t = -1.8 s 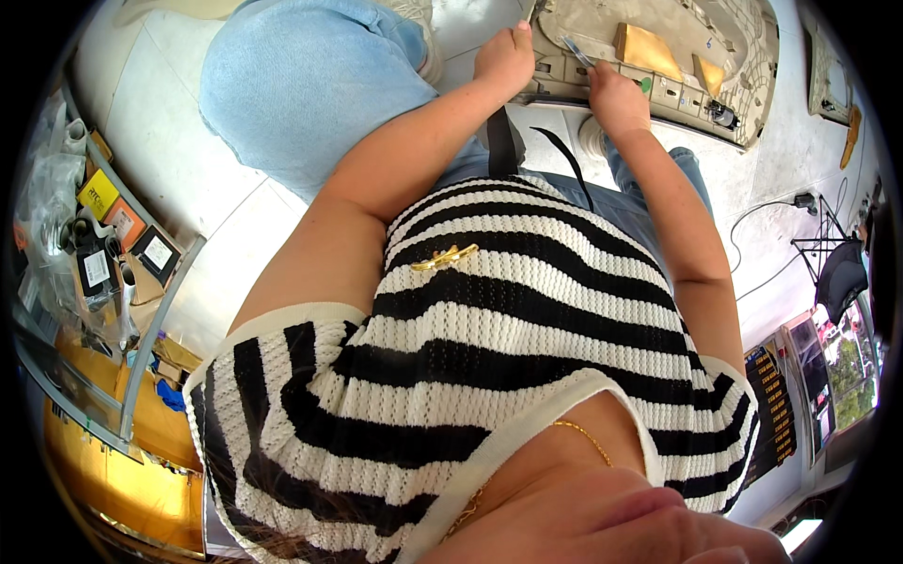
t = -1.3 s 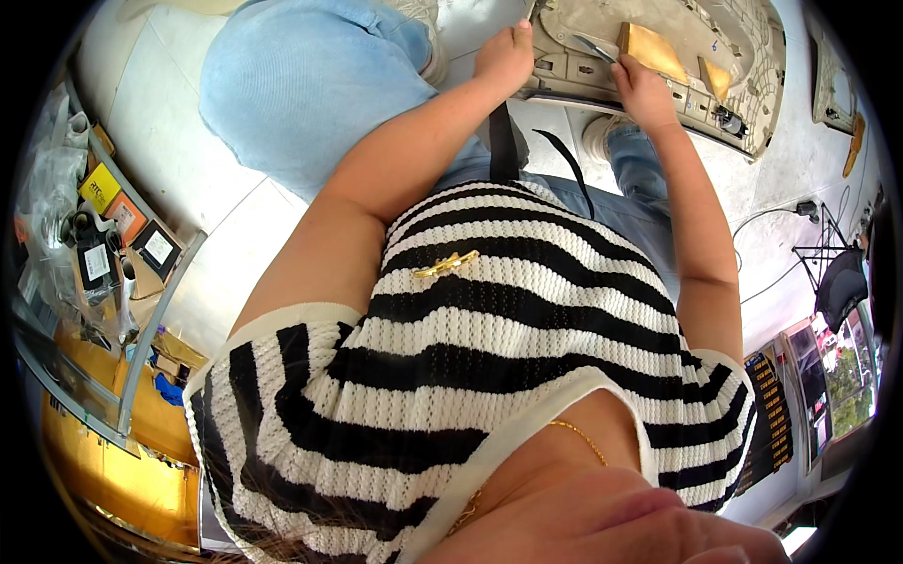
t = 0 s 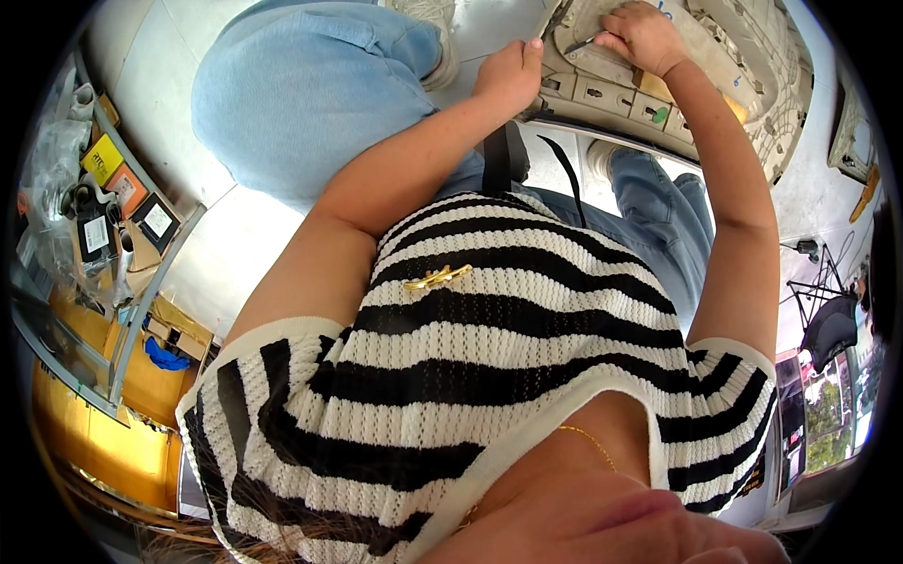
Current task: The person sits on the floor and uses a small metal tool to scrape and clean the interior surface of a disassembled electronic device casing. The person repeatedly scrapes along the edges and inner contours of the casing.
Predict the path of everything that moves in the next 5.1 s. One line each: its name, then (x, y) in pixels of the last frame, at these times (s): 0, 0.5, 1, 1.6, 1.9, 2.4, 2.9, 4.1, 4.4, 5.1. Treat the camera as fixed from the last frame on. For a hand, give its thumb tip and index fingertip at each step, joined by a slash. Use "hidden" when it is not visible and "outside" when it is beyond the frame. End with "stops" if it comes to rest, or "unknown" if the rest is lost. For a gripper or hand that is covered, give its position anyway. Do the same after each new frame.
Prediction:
small metal scraping tool: (583, 45) (584, 41) (586, 40) (587, 51) (588, 48) (588, 49) (591, 58) (606, 96) (605, 96) (595, 90)
beige car door panel with yellow foam pads: (684, 49) (685, 42) (689, 44) (678, 39) (679, 37) (677, 37) (673, 38) (685, 66) (692, 71) (686, 78)
left hand: (536, 42)/(527, 58) (535, 43)/(527, 59) (535, 44)/(526, 60) (532, 42)/(523, 59) (533, 42)/(523, 59) (533, 42)/(523, 59) (532, 40)/(524, 59) (541, 41)/(531, 60) (549, 44)/(538, 62) (553, 51)/(534, 65)
right hand: (597, 42)/(618, 34) (599, 40)/(622, 33) (601, 36)/(622, 32) (603, 54)/(629, 58) (604, 50)/(629, 53) (604, 54)/(631, 56) (604, 67)/(631, 80) (609, 100)/(614, 105) (611, 104)/(616, 111) (605, 100)/(610, 114)

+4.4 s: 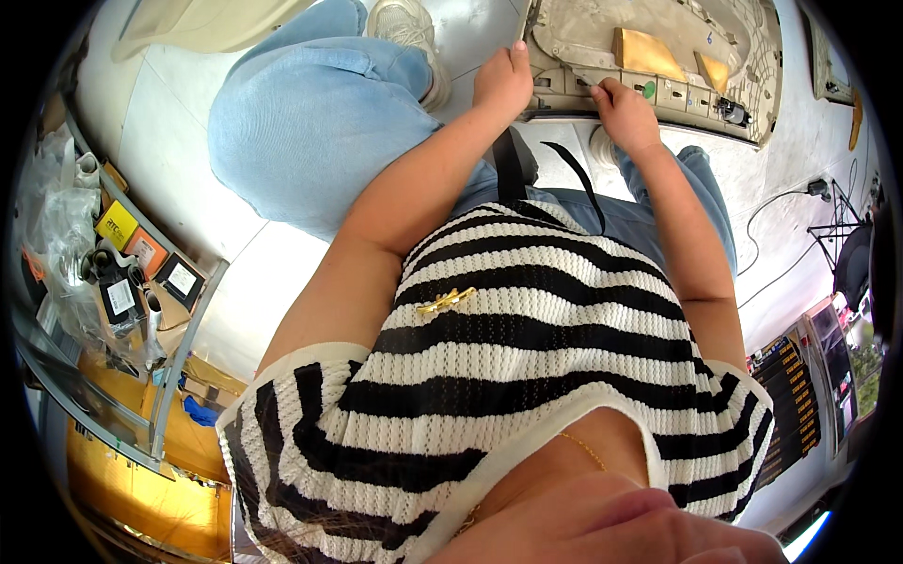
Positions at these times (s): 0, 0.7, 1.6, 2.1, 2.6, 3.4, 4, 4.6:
small metal scraping tool: (586, 83) (575, 80) (577, 71) (580, 67) (577, 70) (577, 61) (571, 56) (571, 64)
left hand: (519, 44)/(515, 65) (525, 50)/(512, 69) (530, 54)/(512, 68) (531, 57)/(513, 69) (527, 60)/(510, 72) (523, 64)/(507, 73) (521, 65)/(507, 73) unknown
right hand: (593, 88)/(601, 95) (587, 87)/(596, 99) (593, 82)/(603, 89) (597, 77)/(608, 80) (590, 75)/(605, 83) (587, 62)/(610, 68) (586, 57)/(608, 56) (582, 70)/(604, 78)

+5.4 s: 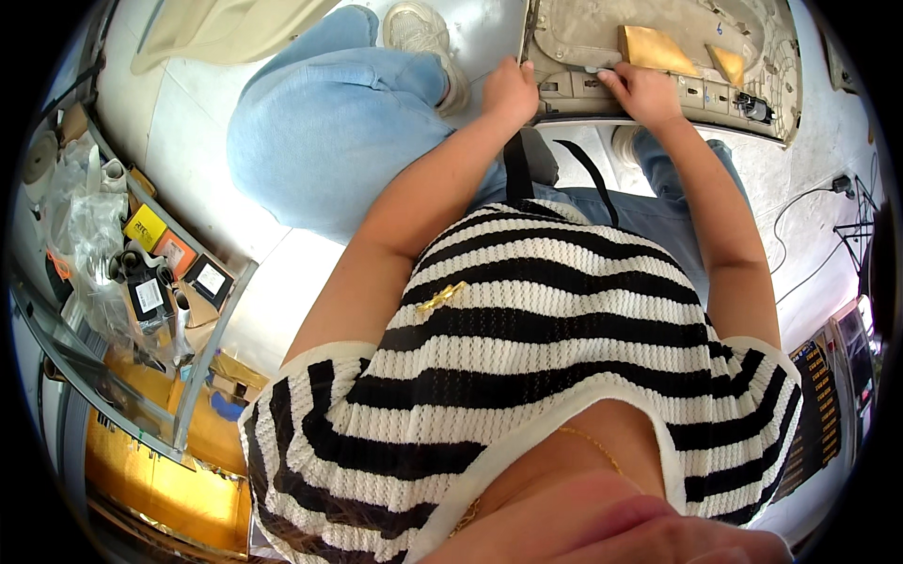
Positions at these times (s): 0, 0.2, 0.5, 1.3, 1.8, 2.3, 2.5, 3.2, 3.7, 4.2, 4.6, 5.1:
small metal scraping tool: (588, 69) (586, 68) (581, 65) (587, 62) (582, 70) (586, 75) (586, 75) (589, 74) (594, 61) (589, 47) (595, 77) (596, 79)
right hand: (601, 72)/(620, 79) (602, 75)/(619, 81) (592, 72)/(607, 78) (601, 70)/(614, 85) (596, 77)/(614, 88) (597, 84)/(612, 102) (597, 85)/(612, 102) (602, 84)/(619, 103) (609, 63)/(636, 68) (607, 43)/(633, 40) (605, 86)/(619, 102) (603, 86)/(618, 104)

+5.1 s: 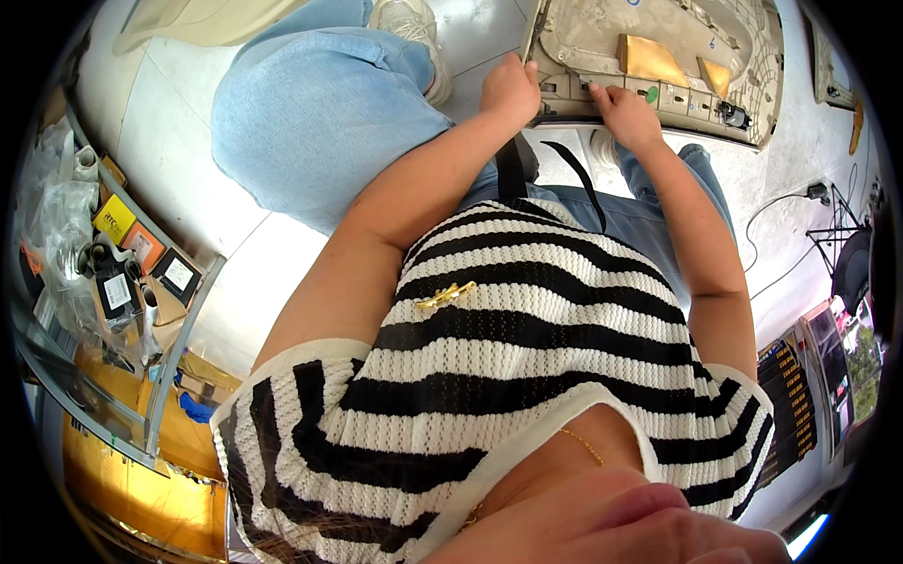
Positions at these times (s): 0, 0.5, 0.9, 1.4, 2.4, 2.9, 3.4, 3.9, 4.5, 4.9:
small metal scraping tool: (584, 79) (584, 79) (580, 79) (581, 77) (589, 52) (579, 47) (588, 60) (591, 81) stops
right hand: (591, 85)/(603, 104) (591, 84)/(605, 106) (589, 82)/(603, 105) (591, 85)/(606, 106) (610, 56)/(632, 55) (598, 42)/(618, 32) (602, 61)/(628, 61) (597, 83)/(608, 100) stops

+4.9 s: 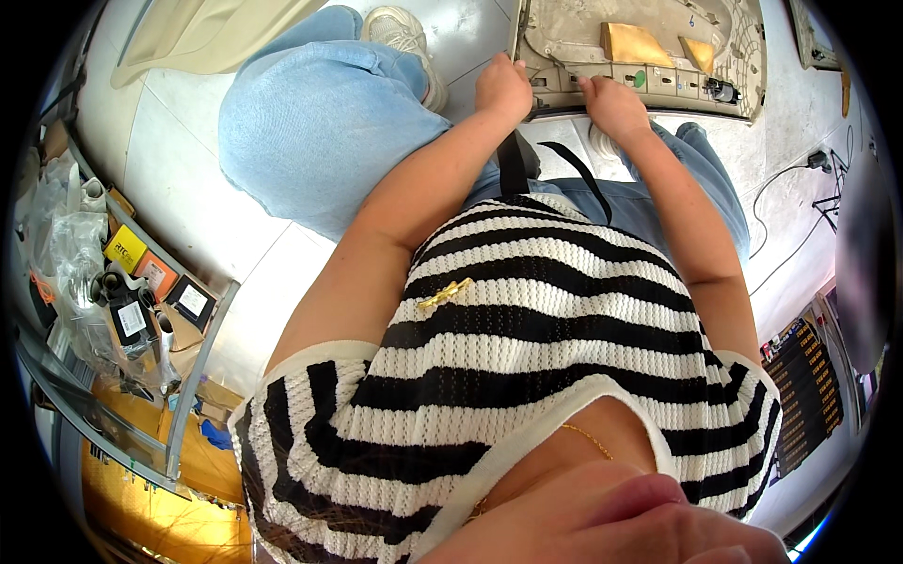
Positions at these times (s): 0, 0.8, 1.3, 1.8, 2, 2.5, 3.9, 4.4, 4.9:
small metal scraping tool: (573, 75) (555, 71) (568, 64) (578, 67) (573, 67) (569, 64) stops
beige car door panel with yellow foam pads: (643, 27) (646, 9) (644, 10) (647, 18) (644, 17) (646, 14) (647, 11) stops
left hand: (520, 62)/(509, 71) (509, 58)/(491, 60) (513, 52)/(498, 59) (520, 59)/(509, 66) (516, 59)/(505, 66) (516, 56)/(504, 64) (518, 53)/(507, 62) (516, 51)/(505, 59) (510, 51)/(498, 58)
right hand: (582, 79)/(593, 94) (565, 87)/(563, 95) (573, 65)/(577, 80) (584, 75)/(600, 87) (582, 75)/(598, 88) (579, 70)/(593, 84) (579, 70)/(594, 84) (587, 64)/(605, 77) (576, 66)/(594, 80)

